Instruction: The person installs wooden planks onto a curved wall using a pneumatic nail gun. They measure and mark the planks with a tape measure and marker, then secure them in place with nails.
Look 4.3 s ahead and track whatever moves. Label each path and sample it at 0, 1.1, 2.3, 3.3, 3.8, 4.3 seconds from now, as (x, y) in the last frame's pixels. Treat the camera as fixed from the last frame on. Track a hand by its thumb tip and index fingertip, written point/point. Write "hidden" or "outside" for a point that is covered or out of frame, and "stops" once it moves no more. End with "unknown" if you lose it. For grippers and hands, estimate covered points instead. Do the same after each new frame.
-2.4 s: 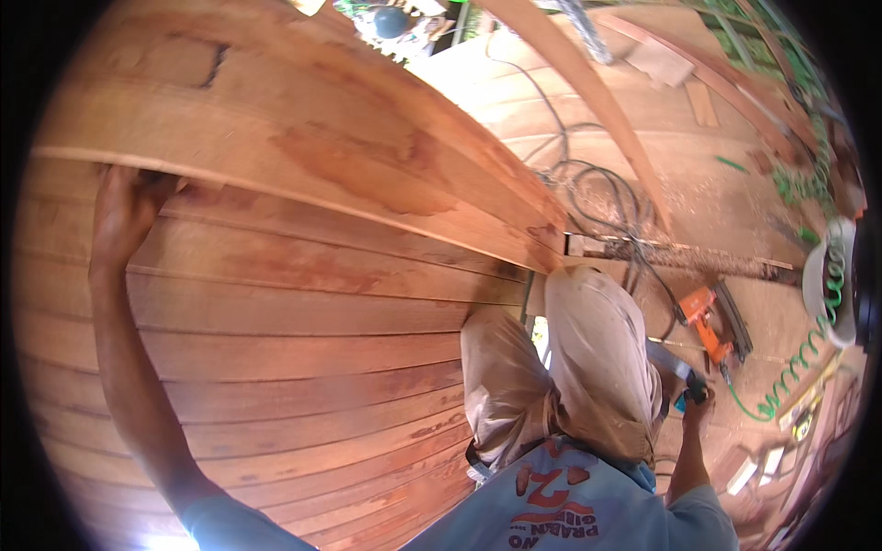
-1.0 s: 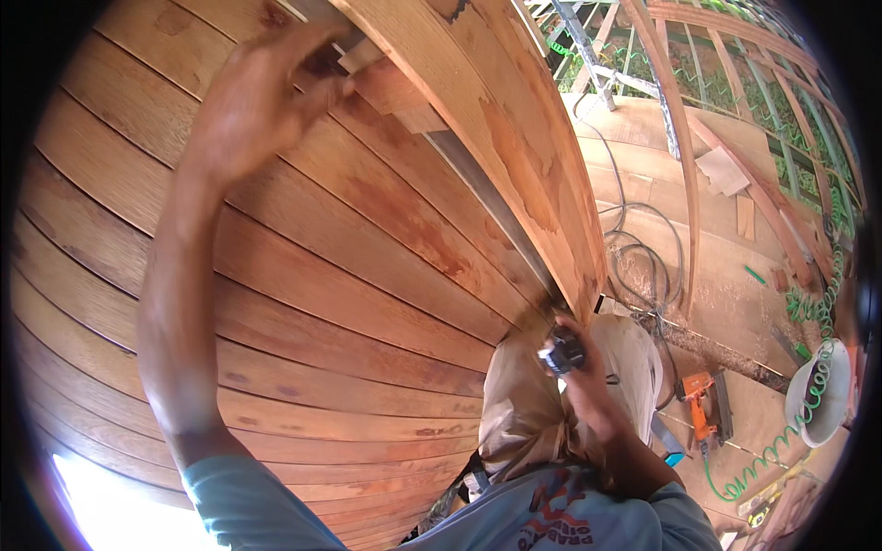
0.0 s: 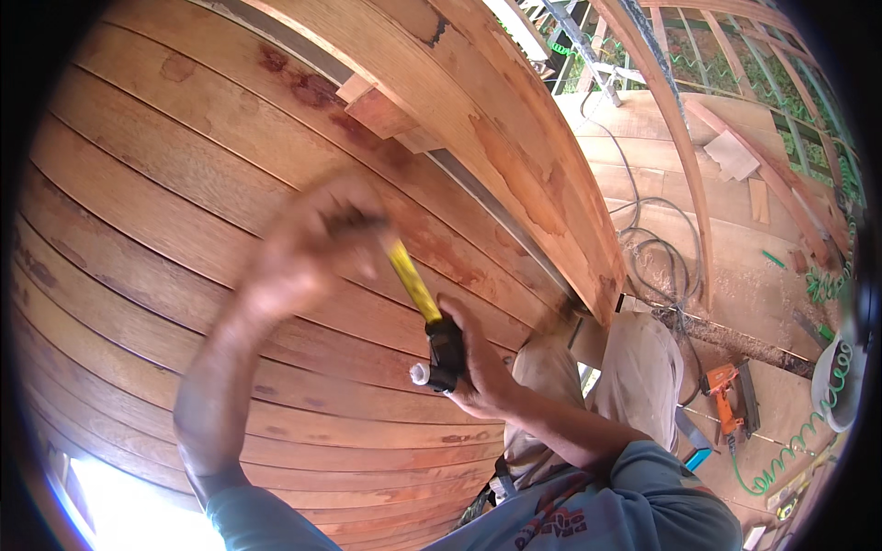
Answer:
tape measure with yellow blade: (445, 351) (293, 332) (466, 393) (652, 378) (707, 432) (690, 470)
left hand: (395, 245)/(381, 230) (338, 100)/(341, 81) (355, 115)/(358, 93) (349, 110)/(354, 96) (355, 112)/(356, 99) (357, 101)/(363, 71)
right hand: (412, 380)/(434, 303) (299, 295)/(292, 290) (451, 391)/(443, 380) (643, 383)/(642, 365) (703, 434)/(709, 426) (676, 467)/(698, 464)

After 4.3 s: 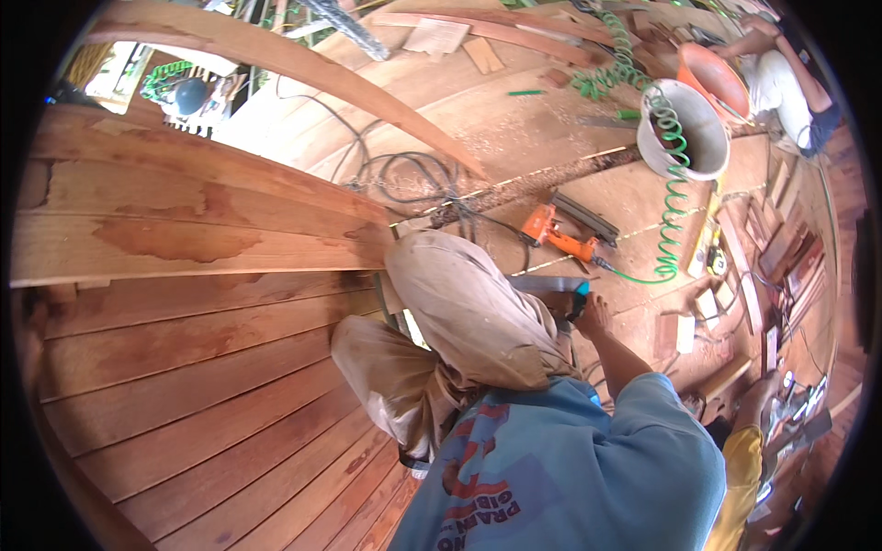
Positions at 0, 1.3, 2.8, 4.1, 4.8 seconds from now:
orange pneumatic nail gun: (562, 231) (523, 173) (130, 354) (105, 384) (59, 379)
green coiled air hose: (674, 207) (652, 214) outside outside (287, 499)
left hand: (57, 275)/(49, 241) (38, 287)/(45, 238) (40, 279)/(46, 237) (34, 276)/(39, 239) (26, 279)/(30, 274)
right hand: (571, 316)/(590, 297) (523, 202)/(522, 195) (178, 359)/(132, 301) (148, 384)/(95, 330) (106, 388)/(80, 336)

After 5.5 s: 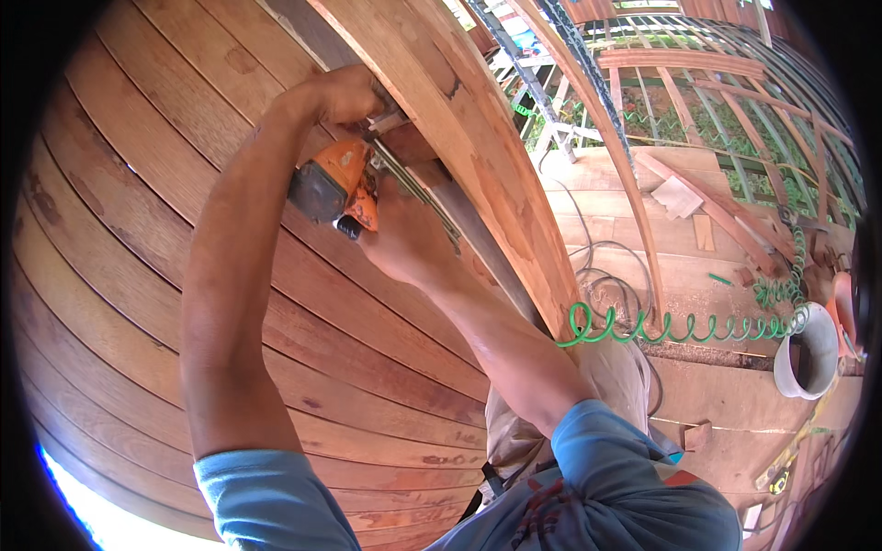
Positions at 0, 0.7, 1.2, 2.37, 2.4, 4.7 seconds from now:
orange pneumatic nail gun: (338, 183) (589, 322) (678, 368) (702, 406) stops
green coiled air hose: (696, 328) (745, 363) (761, 410) (793, 377) stops
left hand: (376, 110)/(377, 112) (399, 146)/(403, 112) (411, 143)/(410, 123) (397, 124)/(369, 93) (401, 122)/(373, 93) unknown
right hand: (371, 235)/(385, 189) (593, 360)/(596, 322) (668, 397)/(683, 388) (676, 407)/(691, 391) (676, 405)/(690, 389) (684, 445)/(679, 446)

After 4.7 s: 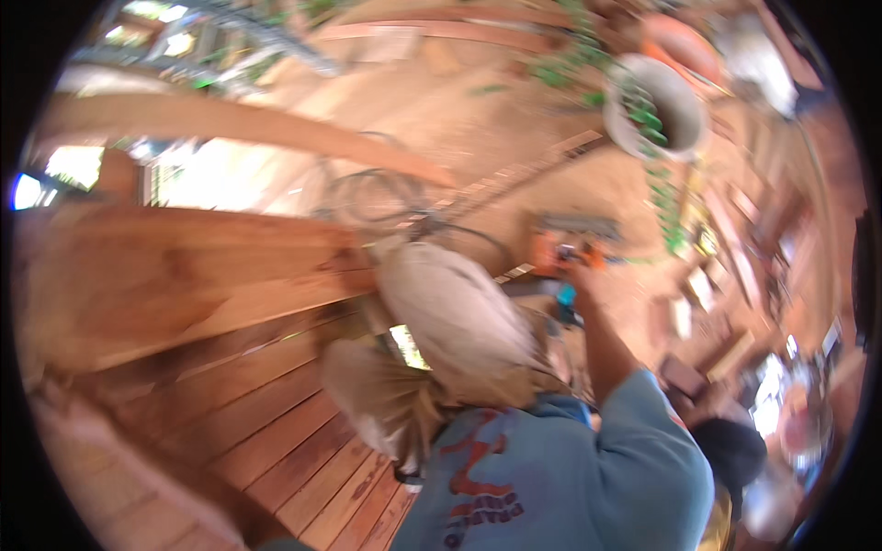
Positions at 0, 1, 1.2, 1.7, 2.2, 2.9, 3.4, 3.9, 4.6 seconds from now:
right hand: (569, 262)/(565, 264) (575, 221)/(567, 227) (577, 222)/(568, 227) (583, 253)/(576, 259) (624, 278)/(622, 288) unknown

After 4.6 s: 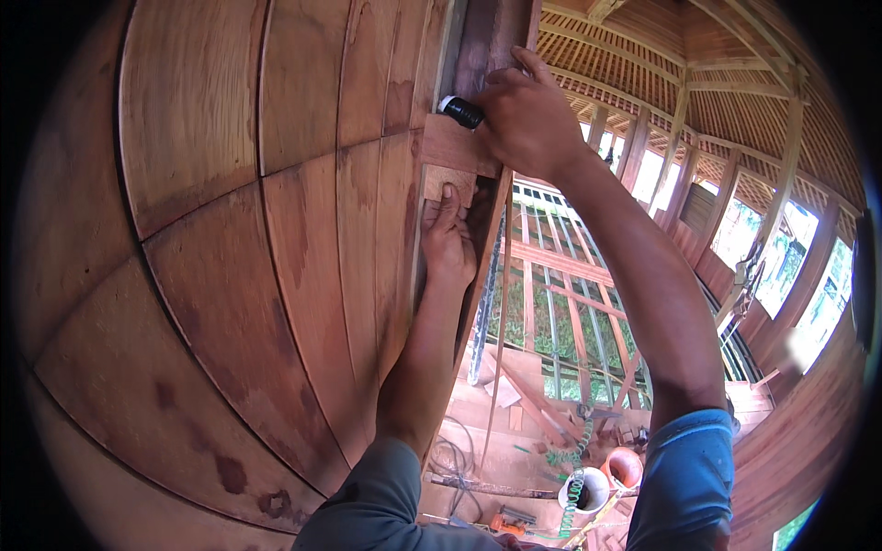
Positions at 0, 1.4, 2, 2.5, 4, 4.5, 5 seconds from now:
left hand: (446, 186)/(452, 175) (452, 181)/(454, 166) (451, 171)/(465, 154) (445, 167)/(464, 146) (445, 172)/(454, 156) (454, 169)/(465, 156) (429, 171)/(457, 148)
right hand: (476, 118)/(480, 108) (449, 126)/(474, 137) (431, 108)/(446, 112) (432, 103)/(446, 101) (440, 89)/(454, 106) (431, 99)/(446, 102) (426, 94)/(446, 108)

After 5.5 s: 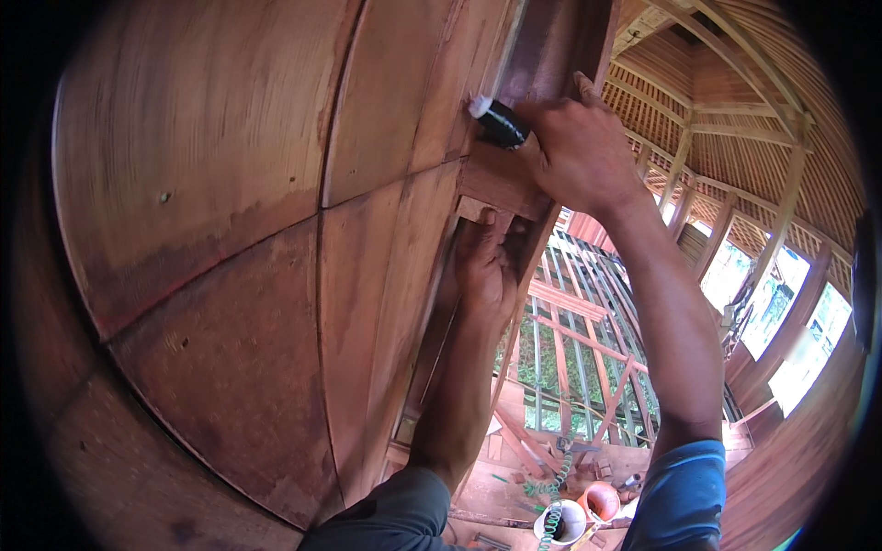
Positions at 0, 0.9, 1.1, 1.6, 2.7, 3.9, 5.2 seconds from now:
small flat wooden shim: (482, 212) (481, 213) (473, 208) (472, 209) hidden (468, 197) (479, 207)
left hand: (486, 215)/(497, 198) (481, 202)/(495, 182) (478, 194)/(493, 175) (484, 197)/(498, 170) (469, 184)/(483, 154) (477, 200)/(490, 187) (469, 210)/(476, 190)
right hand: (509, 129)/(532, 136) (502, 156)/(504, 154) (498, 167)/(491, 146) (502, 159)/(510, 149) (525, 178)/(508, 123) (579, 82)/(522, 86) (675, 362)/(627, 362)

